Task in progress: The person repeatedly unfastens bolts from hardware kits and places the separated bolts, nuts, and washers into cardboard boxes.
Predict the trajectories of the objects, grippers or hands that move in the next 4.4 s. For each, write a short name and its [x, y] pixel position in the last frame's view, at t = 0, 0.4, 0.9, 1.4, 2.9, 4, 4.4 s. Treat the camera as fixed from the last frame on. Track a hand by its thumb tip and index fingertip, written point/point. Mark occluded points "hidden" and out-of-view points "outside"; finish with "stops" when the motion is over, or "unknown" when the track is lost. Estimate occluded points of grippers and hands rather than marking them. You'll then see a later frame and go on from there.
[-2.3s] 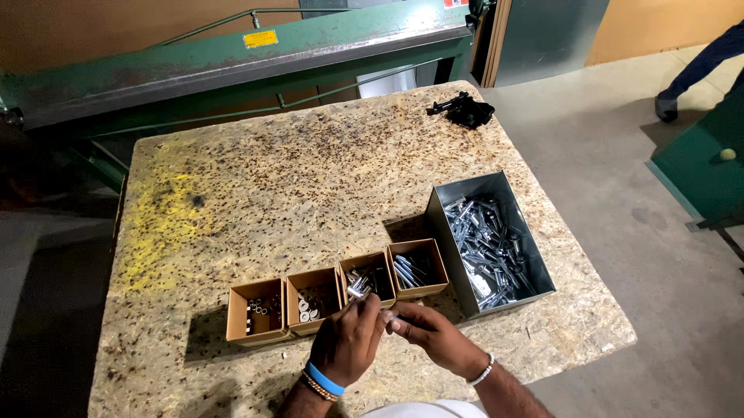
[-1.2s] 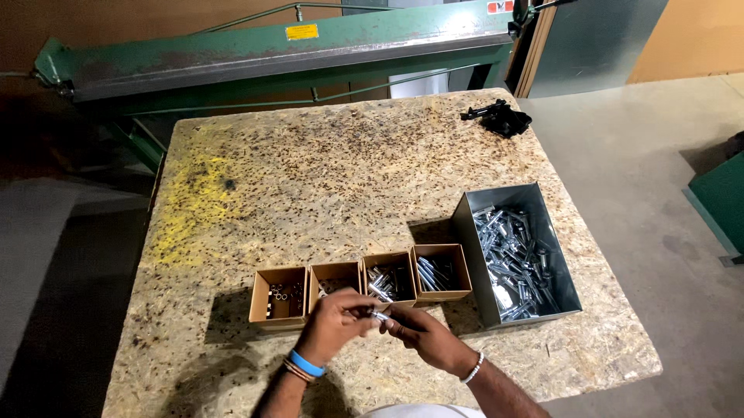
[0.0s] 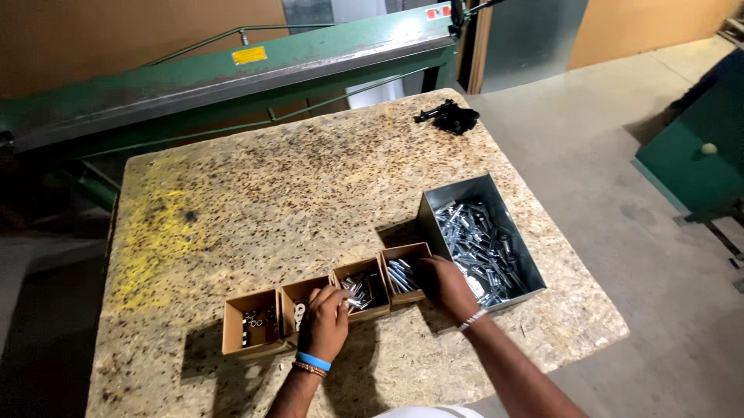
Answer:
silver anchor bolt: hidden hidden hidden [439, 293] [377, 324] stops
left hand: [341, 306]/[353, 297] [344, 317]/[352, 313] [362, 330]/[370, 327] [378, 327]/[384, 311] [379, 330]/[362, 338] [365, 329]/[363, 315] [366, 328]/[362, 313]
right hand: [412, 279]/[410, 268] [480, 264]/[475, 255] [472, 281]/[471, 282] [456, 292]/[442, 280] [386, 323]/[394, 337] [377, 323]/[382, 338] [378, 322]/[383, 336]

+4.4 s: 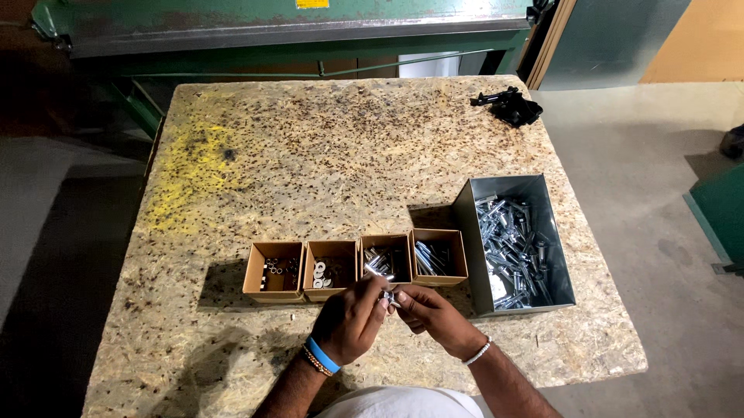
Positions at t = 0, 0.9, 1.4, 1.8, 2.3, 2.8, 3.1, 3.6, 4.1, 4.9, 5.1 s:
silver anchor bolt: [393, 301] [385, 302] [386, 294] [384, 299] [388, 304] [395, 313] [431, 282] hidden hidden hidden hidden
metal sleeve: hidden hidden hidden [384, 299] [386, 303] [388, 312] [364, 272] [371, 274] hidden hidden hidden
left hand: [387, 300]/[385, 284] [374, 285]/[374, 290] [299, 264]/[291, 249] [376, 295]/[377, 283] [380, 297]/[392, 295] [391, 321]/[389, 313] [358, 275]/[358, 271] [367, 278]/[372, 272] [362, 284]/[367, 282] [379, 304]/[382, 304] [378, 303]/[383, 303]
right hand: [397, 296]/[399, 311] [390, 297]/[391, 312] [392, 293]/[385, 309] [395, 301]/[381, 298] [392, 311]/[382, 307] [394, 317]/[398, 327] [438, 284]/[423, 283] [435, 258]/[431, 245] [515, 258]/[512, 253] [497, 293]/[488, 291] [497, 283]/[497, 288]

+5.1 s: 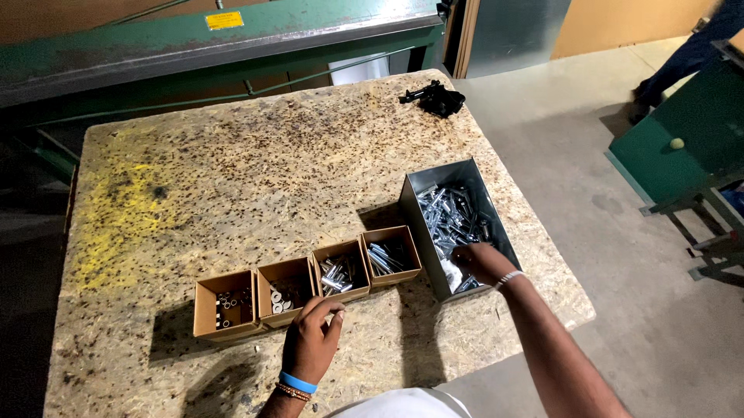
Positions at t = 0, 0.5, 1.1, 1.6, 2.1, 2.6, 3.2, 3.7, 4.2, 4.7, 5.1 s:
silver anchor bolt: hidden [388, 297] [358, 313] [354, 308] [355, 309] [354, 307] [350, 308] [344, 308] [352, 312] [359, 326] [382, 283]
metal sleeve: hidden hidden hidden hidden hidden hidden hidden [345, 309] [351, 311] [353, 325] [329, 287]
small hex nut: hidden [383, 297] [352, 315] [346, 307] [348, 309] [345, 306] hidden hidden hidden hidden hidden
left hand: [339, 313]/[344, 312] [364, 311]/[369, 290] [351, 309]/[349, 315] [341, 319]/[345, 299] [346, 311]/[344, 309] [351, 307]/[338, 314] [290, 286]/[293, 289] [314, 302]/[315, 287] [322, 291]/[314, 273] [359, 330]/[357, 331] [325, 290]/[326, 287]
right hand: [453, 268]/[454, 272] [402, 295]/[389, 293] [360, 312]/[354, 320] [360, 309]/[365, 320] [361, 309]/[357, 316] [356, 310]/[357, 321] [355, 309]/[351, 321] [348, 309]/[347, 322] [358, 314]/[351, 324] [361, 334]/[359, 340] [389, 288]/[378, 292]

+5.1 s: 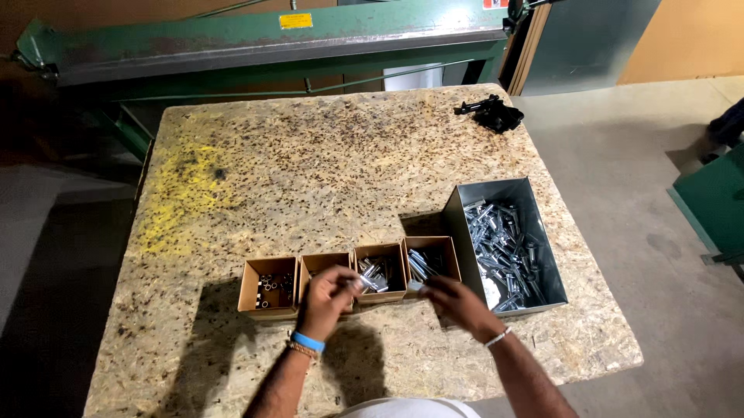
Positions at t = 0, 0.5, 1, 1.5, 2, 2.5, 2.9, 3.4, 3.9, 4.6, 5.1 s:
silver anchor bolt: hidden hidden hidden hidden hidden [429, 304] [394, 307] [385, 320] stops
left hand: [362, 285]/[363, 282] [359, 279]/[363, 271] [354, 298]/[357, 292] [360, 308]/[365, 306] [359, 310]/[364, 306] [404, 322]/[409, 302] [379, 312]/[380, 299] [385, 320]/[374, 326] [377, 321]/[380, 304] stops
right hand: [424, 293]/[411, 295] [420, 266]/[418, 256] [507, 272]/[506, 271] [497, 294]/[501, 290] [506, 286]/[507, 291] [426, 314]/[424, 305] [401, 307]/[396, 319] [388, 324]/[385, 334] [389, 317]/[387, 326] stops

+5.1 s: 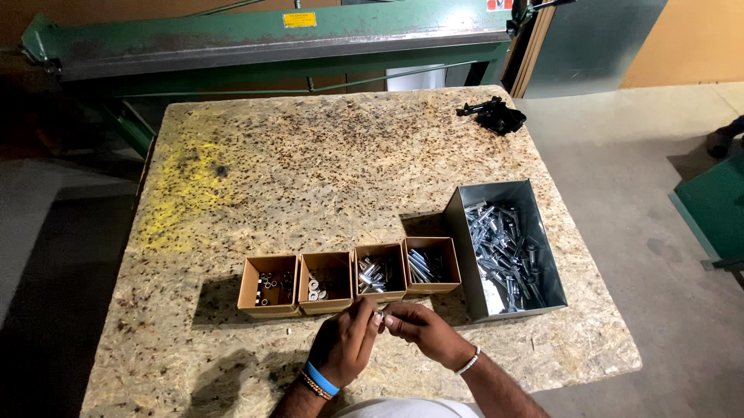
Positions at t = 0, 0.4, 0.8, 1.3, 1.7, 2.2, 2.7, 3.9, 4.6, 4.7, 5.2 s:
silver anchor bolt: [381, 318] [377, 318] [405, 298] [402, 296] [391, 299] [383, 303] [370, 304] [383, 308] hidden hidden hidden
metal sleeve: hidden hidden hidden hidden hidden hidden hidden [380, 308] [371, 270] hidden hidden
small hex nut: [377, 316] hidden hidden hidden hidden [251, 329] hidden hidden hidden hidden hidden
flat metal washer: [377, 316] [373, 317] [402, 297] [399, 296] [389, 299] [380, 302] [367, 301] hidden hidden hidden hidden
left hand: [375, 322]/[381, 307] [362, 304]/[359, 320] [331, 324]/[324, 328] [271, 353]/[267, 357] [259, 364]/[246, 354] [256, 329]/[246, 332] [365, 298]/[360, 280] [377, 306]/[381, 304] [357, 286]/[371, 262] [357, 286]/[374, 270] [368, 296]/[376, 291]
right hand: [384, 319]/[383, 330] [379, 320]/[378, 328] [408, 303]/[398, 310] [405, 301]/[400, 313] [393, 301]/[395, 316] [388, 305]/[387, 315] [373, 313]/[365, 297] [390, 312]/[377, 305] [439, 267]/[438, 261] [432, 268]/[433, 262] [477, 261]/[473, 255]

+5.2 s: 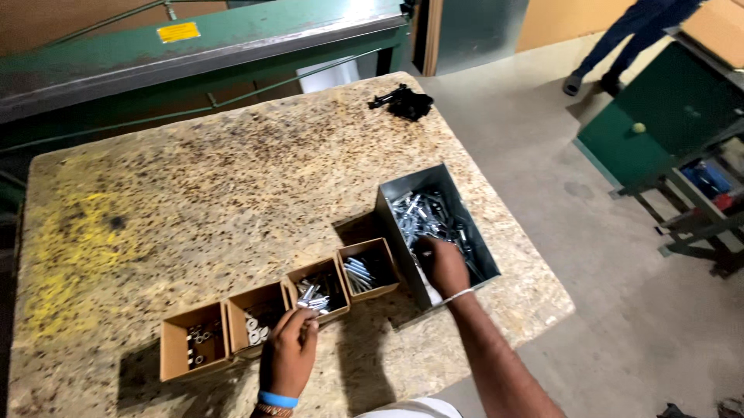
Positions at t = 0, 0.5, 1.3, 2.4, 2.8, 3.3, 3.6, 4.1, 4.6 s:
silver anchor bolt: hidden hidden [349, 348] [331, 347] [328, 344] [321, 340] [319, 338] [319, 333] [333, 330]
small hex nut: hidden hidden [342, 349] [322, 348] [319, 345] hidden hidden hidden hidden
flat metal washer: hidden hidden [347, 347] [329, 345] [327, 342] [319, 340] [314, 339] [313, 332] [275, 322]
left hand: [311, 325]/[319, 317] [328, 347]/[333, 341] [333, 364]/[340, 339] [324, 357]/[316, 352] [320, 355]/[323, 334] [312, 351]/[317, 333] [272, 326]/[283, 330] [290, 330]/[299, 320] [285, 320]/[286, 314]
right hand: [416, 256]/[410, 250] [453, 269]/[448, 267] [355, 350]/[349, 356] [334, 353]/[341, 360] [328, 352]/[332, 359] [322, 348]/[312, 352] [318, 345]/[328, 352] [324, 338]/[315, 322] [338, 338]/[328, 328]

